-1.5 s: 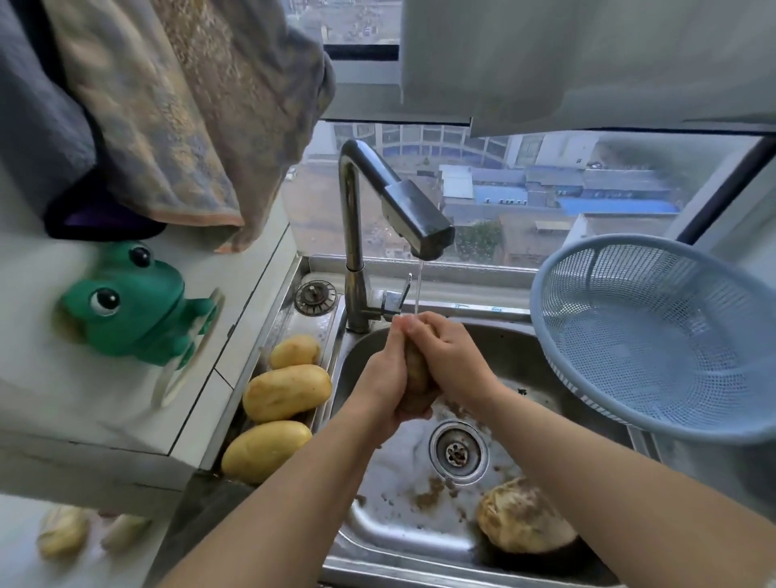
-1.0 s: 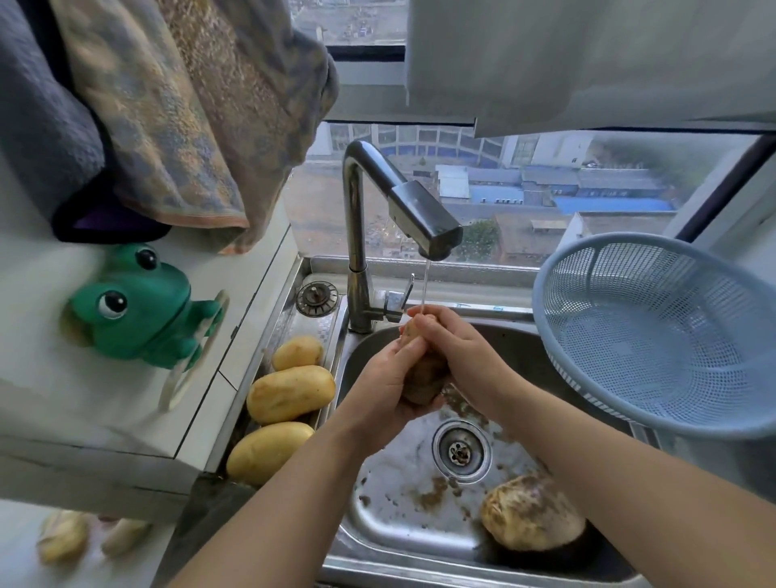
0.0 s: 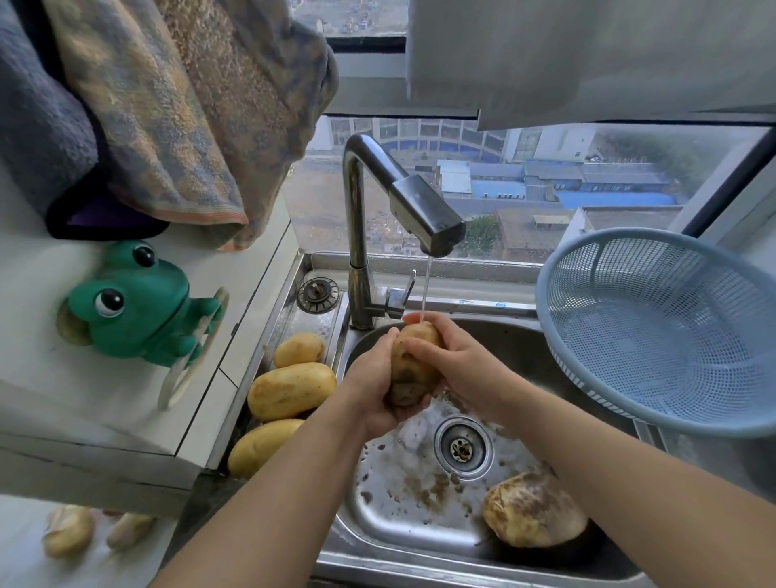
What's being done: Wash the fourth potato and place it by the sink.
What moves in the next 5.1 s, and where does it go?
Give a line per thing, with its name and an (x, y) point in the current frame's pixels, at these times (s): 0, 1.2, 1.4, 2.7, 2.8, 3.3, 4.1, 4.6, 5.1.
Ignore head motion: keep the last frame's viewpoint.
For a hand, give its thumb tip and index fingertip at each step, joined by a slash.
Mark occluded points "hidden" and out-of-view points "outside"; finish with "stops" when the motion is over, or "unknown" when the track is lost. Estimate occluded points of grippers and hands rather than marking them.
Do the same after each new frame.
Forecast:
oval yellow potato: (415, 363) (426, 344) (421, 348) (402, 352) (404, 352) (416, 343) (404, 342) (399, 345) (420, 334)
left hand: (401, 325)/(429, 345) (397, 317)/(406, 327) (405, 323)/(411, 334) (391, 320)/(415, 336) (401, 327)/(431, 352) (437, 322)/(417, 323) (398, 322)/(423, 341) (396, 324)/(425, 347) (440, 320)/(418, 325)
right hand: (402, 338)/(396, 323) (411, 317)/(413, 308) (415, 306)/(409, 311) (407, 310)/(389, 309) (393, 325)/(387, 307) (438, 293)/(405, 319) (412, 316)/(401, 295) (405, 334)/(391, 306) (441, 295)/(419, 311)

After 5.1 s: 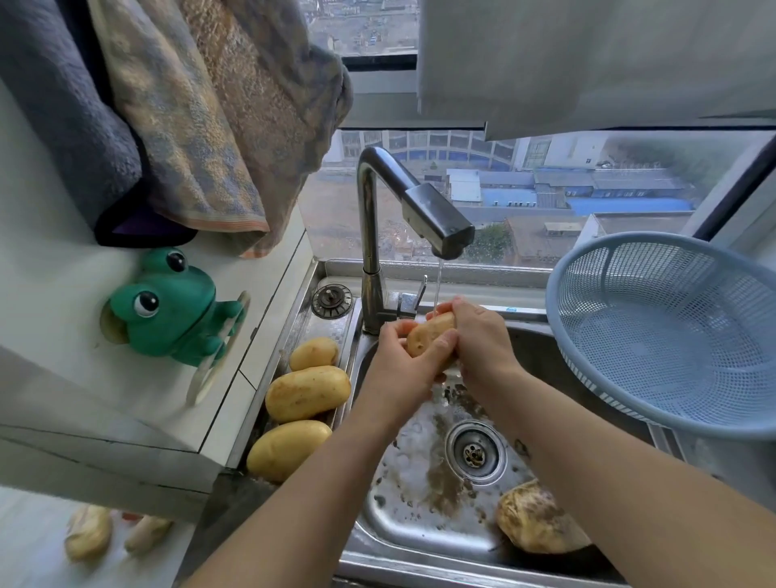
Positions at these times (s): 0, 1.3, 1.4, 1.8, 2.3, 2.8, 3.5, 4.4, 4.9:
oval yellow potato: (432, 336) (422, 335) (422, 335) (418, 333) (424, 334) (437, 325) (442, 314) (435, 328) (437, 328)
left hand: (450, 322)/(430, 328) (399, 311)/(424, 332) (399, 308)/(423, 331) (396, 308)/(418, 331) (402, 308)/(425, 329) (416, 298)/(431, 312) (410, 295)/(442, 316) (415, 300)/(427, 330) (418, 299)/(439, 323)
right hand: (451, 299)/(430, 314) (419, 317)/(416, 295) (421, 322)/(415, 294) (420, 314)/(409, 294) (422, 319)/(412, 300) (421, 311)/(419, 288) (417, 317)/(429, 282) (433, 321)/(423, 312) (428, 286)/(424, 308)

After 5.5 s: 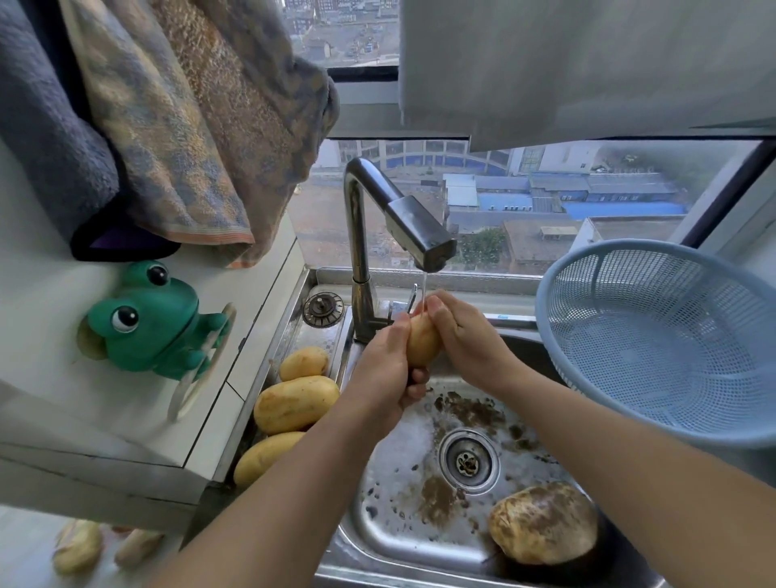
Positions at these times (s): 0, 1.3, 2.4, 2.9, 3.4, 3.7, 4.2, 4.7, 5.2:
oval yellow potato: (422, 337) (428, 335) (446, 328) (433, 335) (443, 332) (443, 330) (432, 340) (418, 338) (428, 346)
left hand: (410, 309)/(429, 324) (405, 295)/(413, 300) (410, 292)/(442, 293) (407, 288)/(429, 301) (436, 308)/(444, 294) (424, 291)/(438, 291) (428, 303)/(425, 304) (381, 311)/(395, 312) (415, 325)/(424, 325)
right hand: (428, 297)/(417, 320) (429, 319)/(420, 320) (430, 373)/(443, 362) (423, 370)/(428, 346) (431, 375)/(441, 356) (429, 374)/(435, 350) (433, 370)/(429, 317) (395, 355)/(410, 312) (446, 292)/(424, 320)

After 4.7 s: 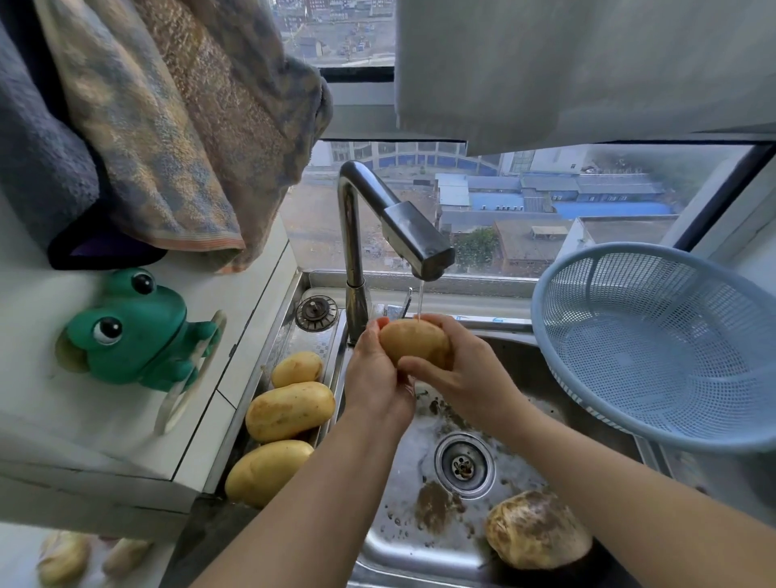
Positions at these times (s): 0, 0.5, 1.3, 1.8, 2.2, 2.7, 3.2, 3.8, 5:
oval yellow potato: (415, 344) (425, 353) (405, 358) (411, 361) (406, 361) (409, 360) (418, 365) (412, 363) (405, 343)
left hand: (377, 317)/(391, 318) (412, 332)/(420, 331) (410, 330)/(408, 339) (424, 344)/(417, 342) (395, 332)/(425, 369) (404, 335)/(438, 372) (404, 338)/(440, 369) (402, 344)/(435, 377) (387, 331)/(402, 370)
right hand: (392, 363)/(406, 318) (443, 298)/(421, 327) (416, 310)/(397, 323) (405, 329)/(396, 329) (418, 331)/(393, 319) (417, 312)/(397, 318) (410, 325)/(401, 311) (423, 316)/(400, 317) (388, 350)/(394, 300)

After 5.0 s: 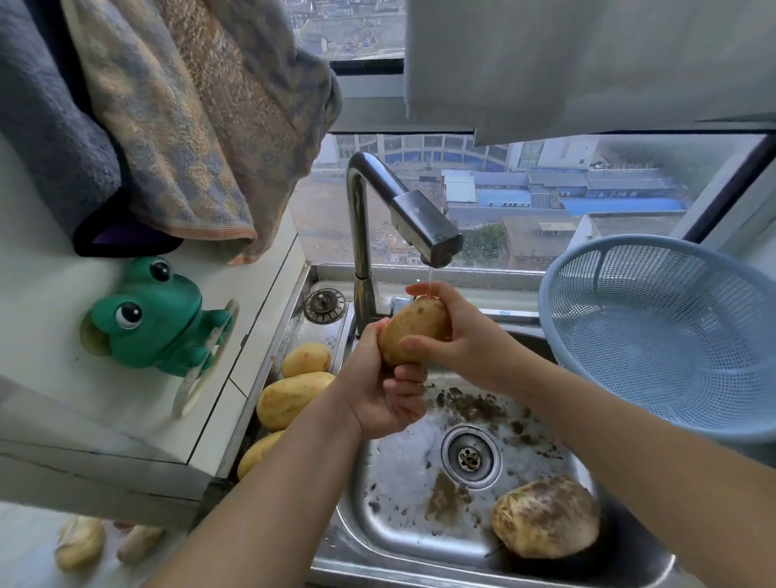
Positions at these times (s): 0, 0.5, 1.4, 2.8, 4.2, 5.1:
oval yellow potato: (413, 331) (423, 326) (437, 336) (446, 330) (443, 341) (454, 338)
left hand: (395, 320)/(411, 357) (394, 307)/(425, 352) (412, 305)/(428, 360) (419, 299)/(441, 310) (414, 300)/(457, 305) (422, 302)/(454, 307)
right hand: (397, 338)/(403, 289) (395, 326)/(416, 292) (443, 288)/(427, 308) (445, 309)/(445, 299) (439, 380)/(443, 353) (446, 382)/(444, 328)

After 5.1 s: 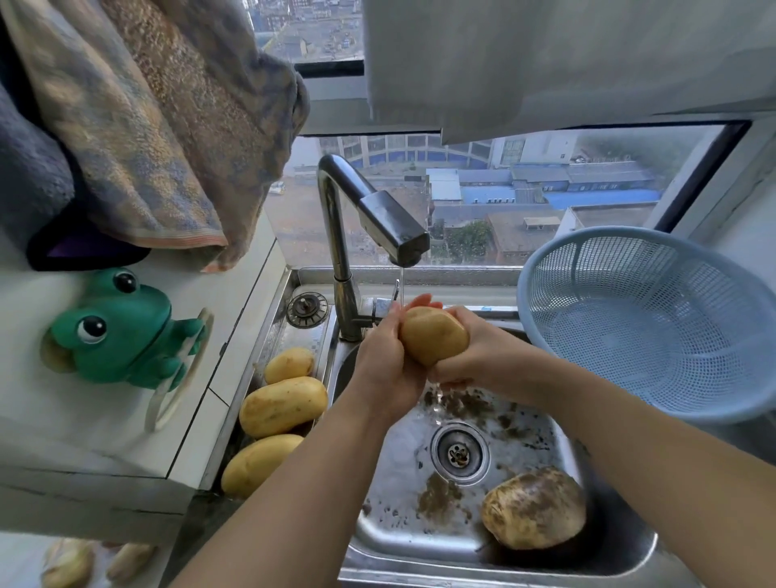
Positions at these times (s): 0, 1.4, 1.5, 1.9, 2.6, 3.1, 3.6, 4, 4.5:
oval yellow potato: (432, 336) (395, 322) (399, 326) (407, 333) (397, 326) (405, 327) (393, 328) (391, 327) (407, 323)
left hand: (399, 302)/(430, 305) (399, 284)/(393, 289) (375, 280)/(398, 289) (375, 294)/(401, 283) (357, 283)/(388, 276) (368, 282)/(395, 272) (357, 283)/(390, 280) (390, 287)/(410, 301) (410, 298)/(432, 305)
right hand: (425, 381)/(422, 326) (406, 292)/(382, 327) (398, 306)/(387, 330) (386, 299)/(375, 330) (393, 314)/(372, 311) (385, 303)/(374, 314) (397, 331)/(377, 318) (423, 302)/(439, 323) (405, 281)/(399, 293)

